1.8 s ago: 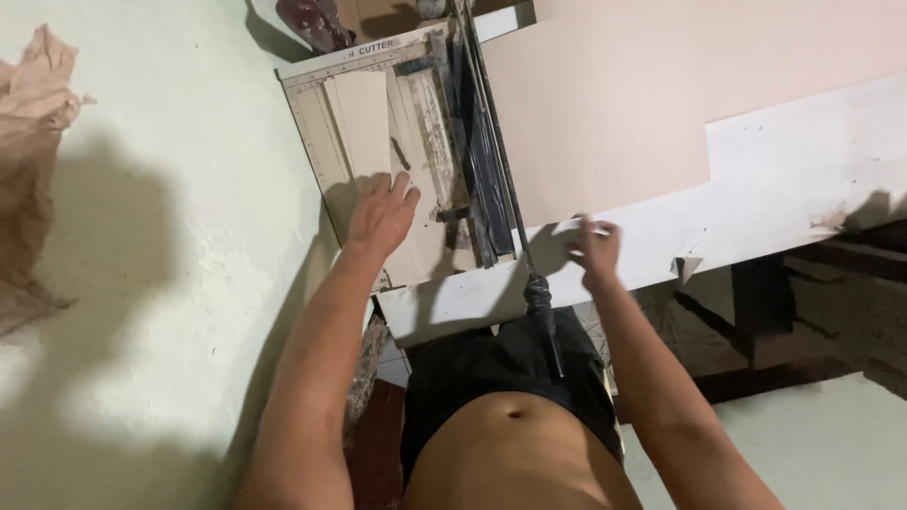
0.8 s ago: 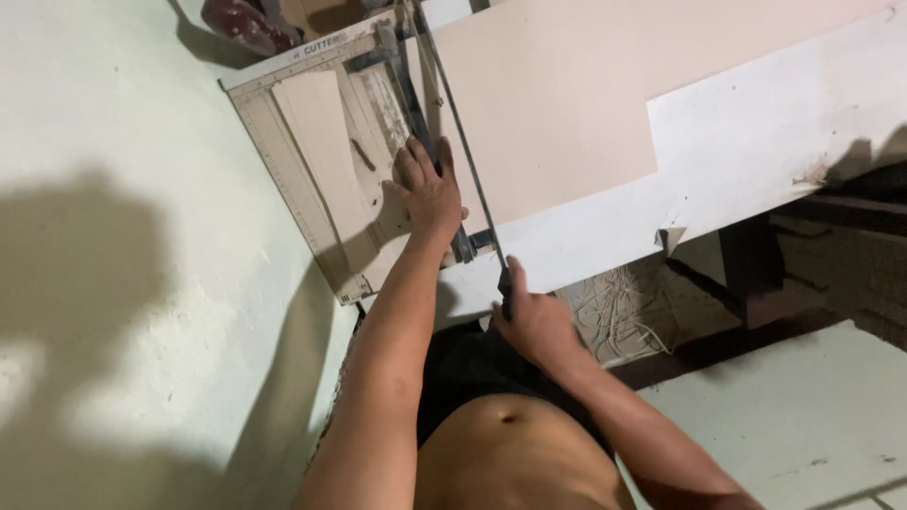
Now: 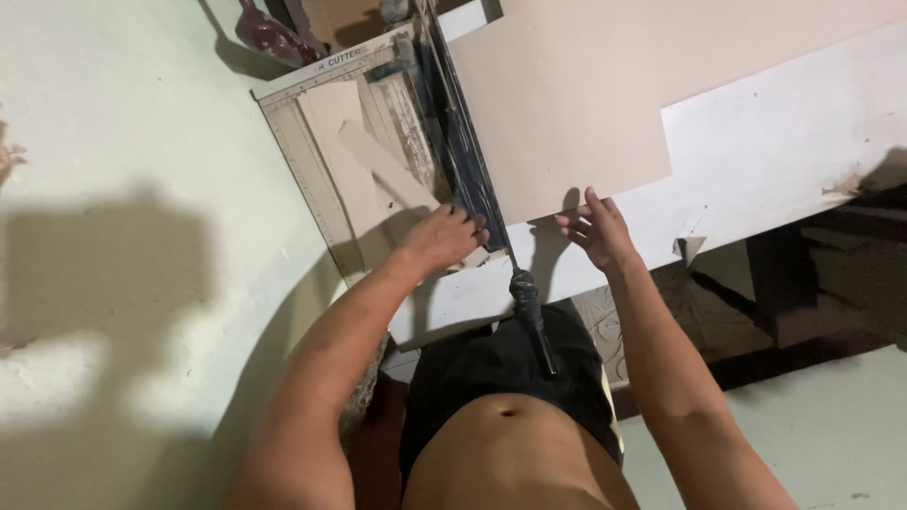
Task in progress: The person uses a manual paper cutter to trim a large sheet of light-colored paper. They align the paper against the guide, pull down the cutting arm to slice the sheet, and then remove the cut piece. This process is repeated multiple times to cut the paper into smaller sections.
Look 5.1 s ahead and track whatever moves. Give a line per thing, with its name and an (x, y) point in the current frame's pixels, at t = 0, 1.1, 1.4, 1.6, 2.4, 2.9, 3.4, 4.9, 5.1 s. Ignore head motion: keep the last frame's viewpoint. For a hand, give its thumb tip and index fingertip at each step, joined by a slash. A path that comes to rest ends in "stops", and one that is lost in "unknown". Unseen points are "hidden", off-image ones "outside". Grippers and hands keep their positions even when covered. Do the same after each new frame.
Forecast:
beige paper sheet: (556, 106) (541, 110) (542, 111) (540, 111) (540, 116) (544, 120) (541, 130) (533, 108) (536, 125)
stack of beige paper strips: (347, 173) (323, 166) (328, 165) (339, 163) stops
beige paper strip: hidden hidden hidden hidden hidden (452, 132) (349, 162) hidden hidden
beige paper strip: hidden hidden hidden hidden hidden hidden hidden (429, 150) (339, 152)
left hand: (457, 244)/(464, 242) (359, 244)/(359, 228) (379, 185)/(320, 151) (373, 188)/(326, 159) (471, 211)/(449, 144) (475, 206)/(478, 156) (397, 238)/(403, 227) (461, 238)/(459, 247) (394, 236)/(407, 229)
right hand: (589, 187)/(589, 199) (556, 203)/(558, 207) (557, 201)/(558, 209) (557, 200)/(559, 207) (503, 311)/(527, 244) (520, 311)/(540, 259) (590, 202)/(595, 210) (583, 193)/(600, 199) (586, 205)/(590, 214)

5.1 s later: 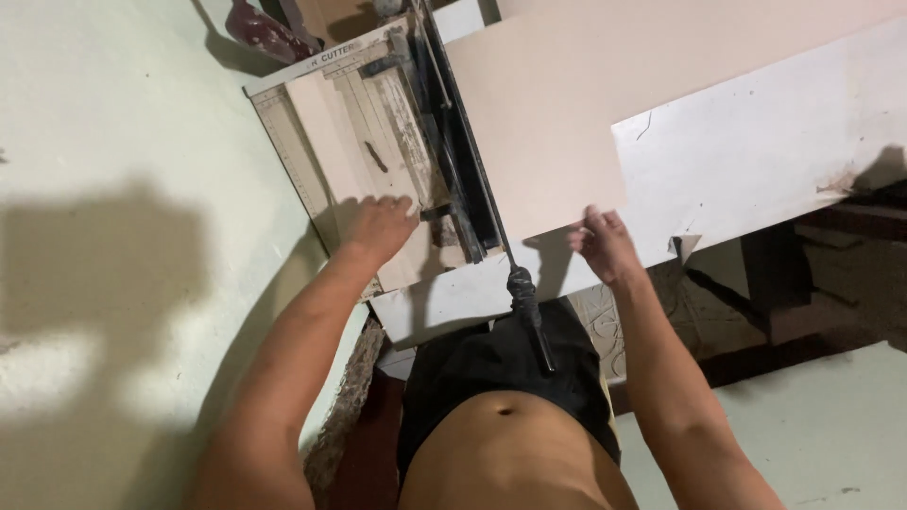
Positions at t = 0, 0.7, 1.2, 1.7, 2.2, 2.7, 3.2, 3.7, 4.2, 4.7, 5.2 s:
beige paper sheet: (536, 127) (513, 120) (522, 119) (522, 119) (506, 131) (505, 124) (510, 126) (509, 155) (488, 136) (504, 142) (495, 132)
beige paper strip: hidden hidden (460, 134) (412, 162) (350, 164) (350, 164) (350, 164) hidden hidden hidden hidden
beige paper strip: hidden hidden hidden hidden hidden hidden (458, 133) (344, 151) hidden hidden hidden
beige paper strip: hidden hidden hidden hidden hidden hidden hidden hidden hidden (457, 137) (385, 180)
left hand: (392, 238)/(405, 231) (471, 209)/(450, 142) (474, 210)/(454, 140) (451, 253)/(451, 257) (477, 208)/(459, 155) (473, 212)/(452, 145) (500, 199)/(483, 180) (414, 224)/(422, 211) (477, 212)/(453, 165) (479, 215)/(463, 152) (437, 255)/(442, 261)
right hand: (585, 208)/(589, 217) (495, 316)/(520, 256) (513, 290)/(519, 248) (564, 201)/(599, 161) (564, 208)/(568, 176) (499, 318)/(531, 256) (526, 280)/(541, 260) (561, 223)/(565, 191) (528, 221)/(548, 187) (511, 299)/(527, 256) (508, 211)/(548, 185)

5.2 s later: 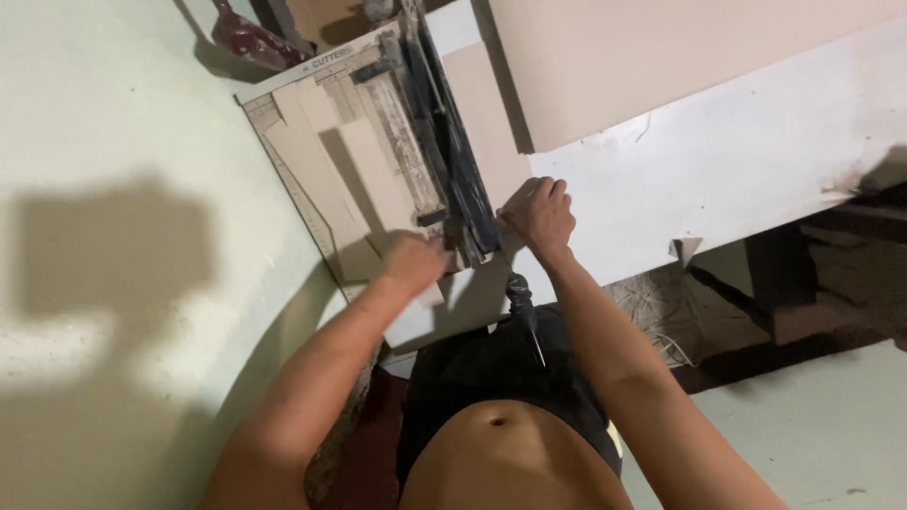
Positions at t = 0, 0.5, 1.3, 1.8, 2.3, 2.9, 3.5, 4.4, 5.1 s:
paper cutter blade arm with black handle: (488, 201) (488, 201) (495, 215) (491, 205) (491, 205) (491, 205) (491, 205) (490, 188) (489, 221)
beige paper sheet: (490, 135) (491, 162) (479, 145) (485, 145) (480, 141) (458, 152) (456, 145) (460, 147) (449, 164)
beige paper strip: (380, 184) (353, 174) (359, 173) (359, 173) hidden hidden hidden hidden hidden
beige paper strip: hidden hidden hidden (448, 148) (399, 222) hidden hidden hidden hidden
left hand: (432, 261)/(437, 267) (436, 224)/(437, 193) (472, 218)/(451, 156) (484, 225)/(477, 218) (393, 237)/(406, 226) (448, 203)/(442, 168) (468, 215)/(448, 157) (471, 220)/(448, 149) (480, 241)/(482, 237)
right hand: (505, 215)/(545, 188) (528, 222)/(529, 196) (506, 311)/(521, 261) (524, 272)/(528, 255) (505, 195)/(516, 177) (487, 190)/(478, 170) (492, 193)/(484, 189) (507, 288)/(518, 254) (511, 341)/(516, 283)

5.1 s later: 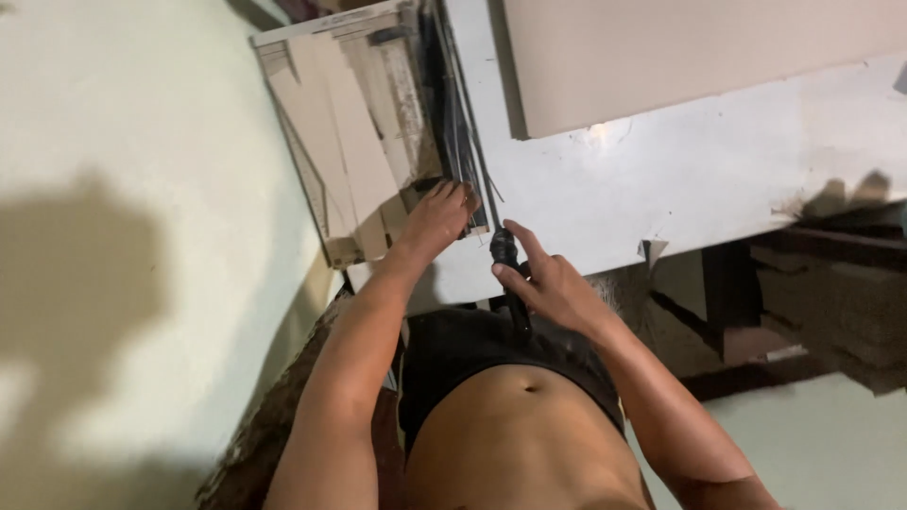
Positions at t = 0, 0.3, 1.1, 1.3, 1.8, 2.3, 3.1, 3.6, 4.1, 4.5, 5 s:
beige paper sheet: (448, 135) (436, 166) hidden hidden hidden hidden hidden hidden hidden hidden hidden
large beige paper sheet: (680, 51) (680, 51) (680, 51) (680, 51) (680, 51) (680, 51) (723, 19) (748, 3) (750, 9) outside (775, 0)
stack of beige paper strips: (337, 139) (337, 139) (348, 126) (336, 116) (341, 128) (338, 137) stops
left hand: (469, 210)/(471, 208) (433, 222)/(438, 217) (392, 150)/(324, 126) (359, 142)/(309, 122) (380, 155)/(324, 143) (474, 79)/(430, 39) (547, 92)/(535, 111) (555, 115)/(516, 105) (548, 97)/(538, 104) (586, 59)/(578, 64) (567, 88)/(560, 93)
right hand: (496, 274)/(504, 228) (508, 281)/(507, 234) (589, 260)/(601, 233) (591, 257)/(601, 232) (588, 263)/(600, 242) (580, 150)/(587, 147) (605, 194)/(609, 188) (583, 188)/(589, 179) (601, 221)/(607, 214) (664, 104)/(634, 113) (646, 97)/(643, 115)

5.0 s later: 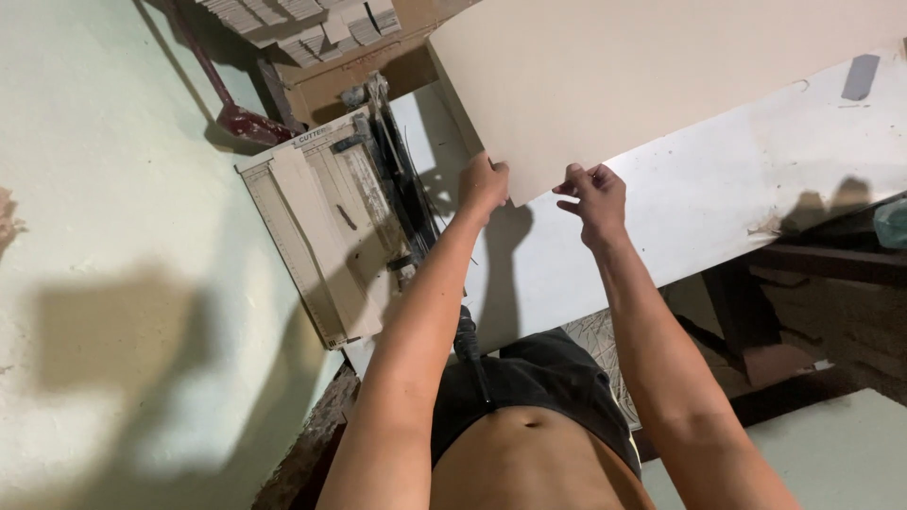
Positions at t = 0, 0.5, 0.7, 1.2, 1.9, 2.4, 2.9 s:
large beige paper sheet: (652, 78) (650, 78) (651, 81) (644, 90) (566, 150) (556, 149) (559, 154)
left hand: (501, 166)/(499, 169) (502, 162)/(493, 167) (503, 156)/(492, 157) (463, 172)/(464, 148) (408, 278)/(402, 257) (425, 245)/(401, 192) (424, 245)/(399, 195)
right hand: (571, 165)/(574, 179) (566, 173)/(565, 185) (564, 173)/(563, 186) (594, 178)/(594, 187) (486, 256)/(485, 267) stops

